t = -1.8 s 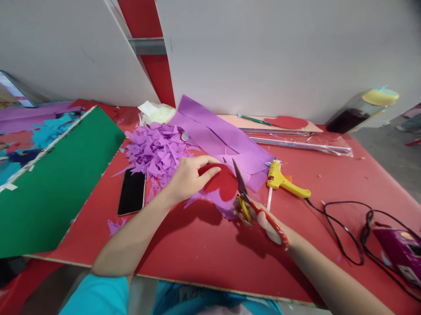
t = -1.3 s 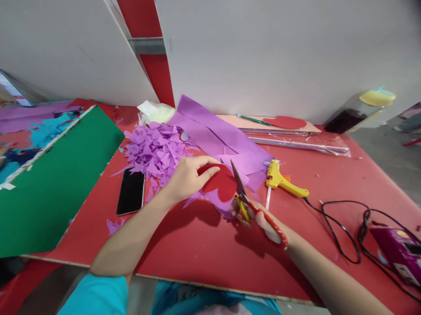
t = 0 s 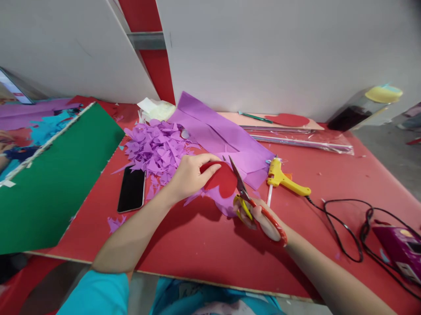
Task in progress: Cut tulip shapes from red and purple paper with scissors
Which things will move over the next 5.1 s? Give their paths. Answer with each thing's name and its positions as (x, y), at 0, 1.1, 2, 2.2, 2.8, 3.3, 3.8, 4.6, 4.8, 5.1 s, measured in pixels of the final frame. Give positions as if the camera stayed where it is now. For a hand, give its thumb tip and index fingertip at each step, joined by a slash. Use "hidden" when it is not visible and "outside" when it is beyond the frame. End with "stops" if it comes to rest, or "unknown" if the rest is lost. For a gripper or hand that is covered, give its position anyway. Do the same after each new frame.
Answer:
red tulip cutout stacked with purple paper: (220, 184) (219, 183) (221, 189) (222, 189) (223, 189) (223, 189) (222, 189) (220, 189) (220, 190) (220, 193)
left hand: (218, 165)/(222, 165) (217, 165)/(221, 165) (221, 169)/(226, 169) (223, 171)/(228, 171) (223, 170)/(227, 169) (223, 170)/(227, 171) (222, 171)/(221, 164) (218, 172)/(218, 159) (219, 173)/(219, 159) (221, 175)/(220, 161)
right hand: (256, 206)/(242, 220) (259, 206)/(232, 213) (264, 208)/(233, 210) (263, 207)/(237, 214) (263, 212)/(241, 218) (264, 213)/(243, 218) (261, 211)/(249, 220) (264, 211)/(237, 220) (267, 209)/(236, 222) (265, 213)/(238, 220)

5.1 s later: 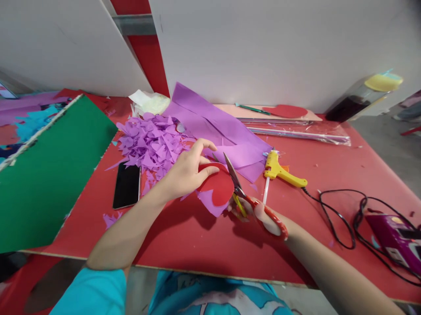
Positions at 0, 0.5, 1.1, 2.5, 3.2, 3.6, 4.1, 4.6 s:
scissors with red and yellow handles: (239, 192) (240, 193) (240, 192) (240, 195) (242, 183) (248, 178) (261, 161) (253, 164)
red tulip cutout stacked with purple paper: (216, 186) (217, 189) (216, 189) (214, 191) (211, 186) (212, 186) (217, 176) (219, 181)
left hand: (216, 168)/(215, 154) (219, 172)/(217, 155) (219, 172)/(218, 154) (217, 174)/(218, 154) (212, 168)/(213, 148) (214, 169)/(216, 150) (216, 164)/(218, 146) (217, 171)/(217, 170)
right hand: (261, 205)/(235, 213) (256, 205)/(238, 214) (260, 206)/(238, 215) (254, 205)/(247, 218) (266, 177)/(241, 208) (255, 179)/(237, 193) (228, 177)/(241, 173) (227, 177)/(243, 175)

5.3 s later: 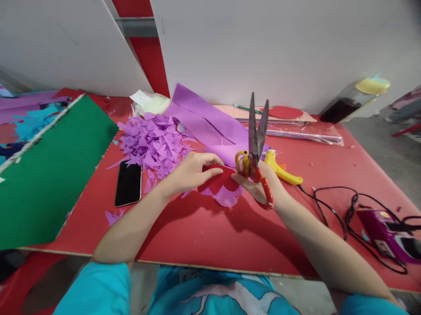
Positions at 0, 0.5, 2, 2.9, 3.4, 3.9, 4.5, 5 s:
scissors with red and yellow handles: (254, 164) (254, 164) (262, 162) (261, 161) (254, 169) (242, 179) (242, 183) (244, 183)
red tulip cutout stacked with purple paper: (219, 182) (220, 183) (222, 183) (220, 179) (212, 169) (207, 155) (212, 159) (213, 159)
left hand: (221, 170)/(223, 170) (222, 171)/(223, 171) (226, 173)/(227, 173) (224, 167)/(228, 166) (214, 154)/(218, 151) (202, 140)/(204, 135) (207, 145)/(211, 139) (208, 146)/(211, 139)
right hand: (229, 175)/(244, 175) (230, 175)/(243, 174) (231, 176)/(243, 174) (232, 173)/(245, 170) (243, 175)/(240, 181) (238, 196)/(230, 190) (242, 193)/(232, 196) (249, 191)/(239, 202)

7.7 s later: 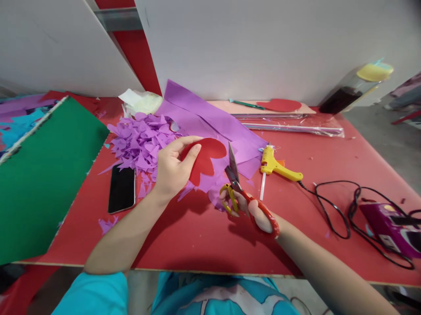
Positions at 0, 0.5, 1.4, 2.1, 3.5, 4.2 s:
red tulip cutout stacked with purple paper: (205, 161) (213, 170) (217, 171) stops
left hand: (199, 145)/(202, 140) (207, 154)/(214, 148) (210, 156)/(215, 150) stops

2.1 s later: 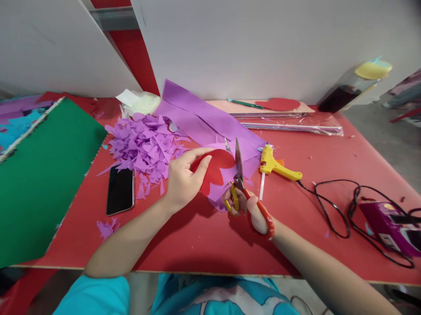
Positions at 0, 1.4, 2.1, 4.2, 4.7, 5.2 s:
scissors with red and yellow handles: (239, 184) (240, 185) (240, 185) (234, 190) (233, 178) hidden
red tulip cutout stacked with purple paper: (216, 171) (217, 175) (216, 174) (203, 176) (204, 176) (208, 188)
left hand: (209, 157)/(213, 151) (211, 159)/(216, 153) (209, 158)/(215, 152) (203, 158)/(209, 155) (202, 159)/(207, 155) (202, 175)/(203, 173)
right hand: (250, 198)/(227, 201) (251, 197)/(228, 201) (254, 198)/(229, 205) (231, 194)/(243, 211) (248, 170)/(231, 198) unknown

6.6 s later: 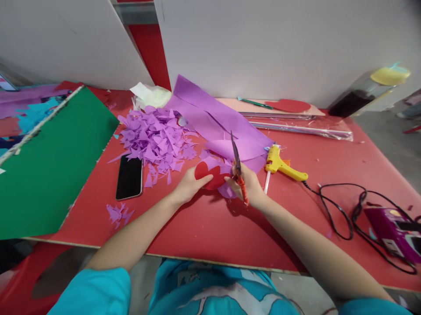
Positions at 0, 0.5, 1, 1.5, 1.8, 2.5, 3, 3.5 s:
scissors with red and yellow handles: (239, 172) (241, 176) (243, 180) (243, 181) (246, 174) (238, 162) (234, 158) (234, 160)
red tulip cutout stacked with purple paper: (213, 176) (213, 178) (212, 178) (212, 179) (210, 174) (219, 141) (217, 141) (220, 143)
left hand: (215, 175)/(214, 168) (215, 177)/(213, 177) (214, 176)/(212, 176) (215, 177)/(214, 177) (210, 172)/(209, 172) (216, 139)/(211, 150) (213, 141)/(210, 154) (217, 144)/(212, 157)
right hand: (227, 178)/(236, 177) (225, 176)/(236, 179) (228, 179)/(232, 178) (229, 183)/(231, 179) (230, 176)/(231, 172) (233, 176)/(222, 169) (229, 167)/(218, 166) (230, 166)/(220, 167)

